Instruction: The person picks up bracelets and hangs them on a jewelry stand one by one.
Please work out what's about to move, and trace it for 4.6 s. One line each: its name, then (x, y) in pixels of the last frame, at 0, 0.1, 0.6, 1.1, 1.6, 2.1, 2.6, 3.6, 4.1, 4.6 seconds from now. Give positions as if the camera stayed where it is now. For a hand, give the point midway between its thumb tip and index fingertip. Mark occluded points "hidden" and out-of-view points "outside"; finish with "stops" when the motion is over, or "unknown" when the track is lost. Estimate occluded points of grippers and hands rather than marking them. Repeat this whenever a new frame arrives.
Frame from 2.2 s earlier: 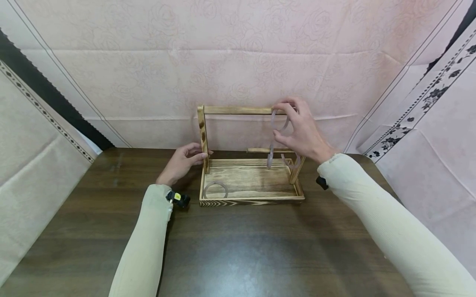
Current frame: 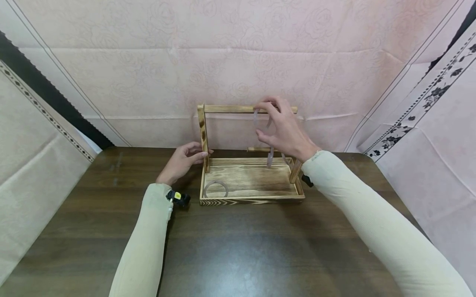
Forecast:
pale translucent bangle: (263, 119) (262, 119) (259, 119) (255, 119) (251, 119) (247, 119) (242, 119) (235, 119) (233, 119) (231, 117)
right hand: (253, 120) (253, 120) (251, 120) (246, 121) (242, 121) (237, 121) (233, 121) (226, 120) (225, 120) (231, 120)

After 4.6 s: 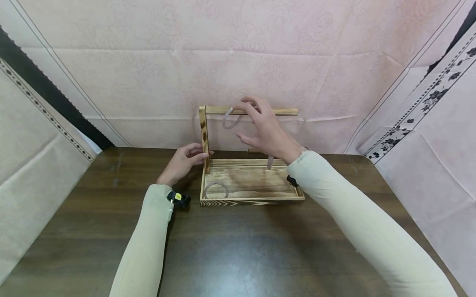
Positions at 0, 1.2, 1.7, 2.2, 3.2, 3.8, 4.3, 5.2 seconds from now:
right hand: (233, 121) (238, 141) (234, 153) (228, 161) (212, 174) (210, 180) (210, 181) (209, 187)

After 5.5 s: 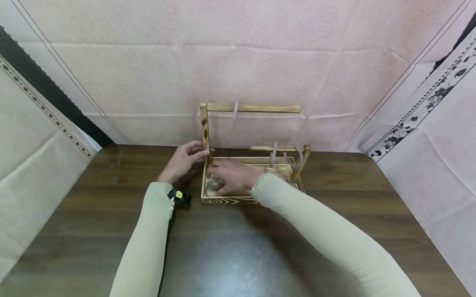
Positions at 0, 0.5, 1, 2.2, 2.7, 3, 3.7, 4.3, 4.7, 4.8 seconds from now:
pale translucent bangle: (216, 189) (217, 188) (217, 187) (220, 186) (221, 184) (221, 184) (222, 182) stops

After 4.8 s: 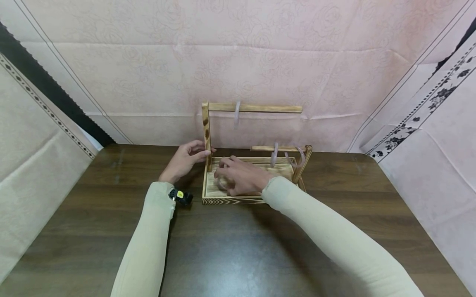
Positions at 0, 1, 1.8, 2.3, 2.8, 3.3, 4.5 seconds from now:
pale translucent bangle: (227, 182) (229, 184) (233, 184) (237, 184) (240, 183) (244, 182) (251, 179)
right hand: (220, 185) (222, 189) (226, 191) (229, 190) (232, 190) (235, 187) (243, 185)

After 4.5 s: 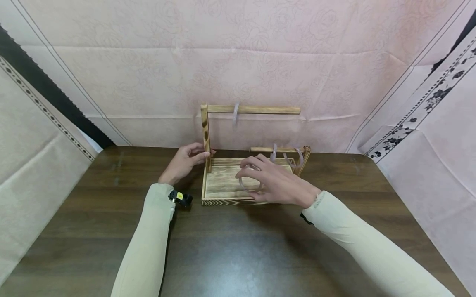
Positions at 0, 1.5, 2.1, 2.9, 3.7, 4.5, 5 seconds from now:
pale translucent bangle: (250, 180) (261, 174) (268, 168) (272, 159) (279, 151) (286, 144) (290, 138)
right hand: (242, 186) (252, 177) (260, 171) (264, 162) (269, 151) (275, 143) (280, 137)

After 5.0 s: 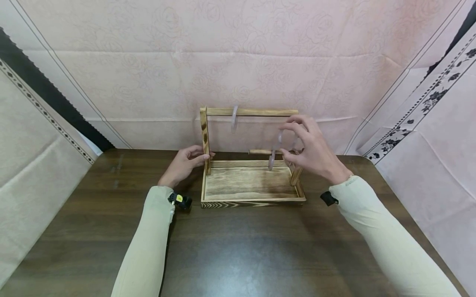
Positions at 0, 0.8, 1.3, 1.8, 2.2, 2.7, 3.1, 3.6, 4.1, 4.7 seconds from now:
pale translucent bangle: (289, 139) (293, 132) (295, 129) (296, 126) (295, 124) (292, 122) (290, 122) (286, 121) (281, 121) (276, 121)
right hand: (279, 139) (284, 133) (287, 130) (288, 125) (285, 125) (285, 122) (282, 121) (277, 121) (273, 122) (268, 122)

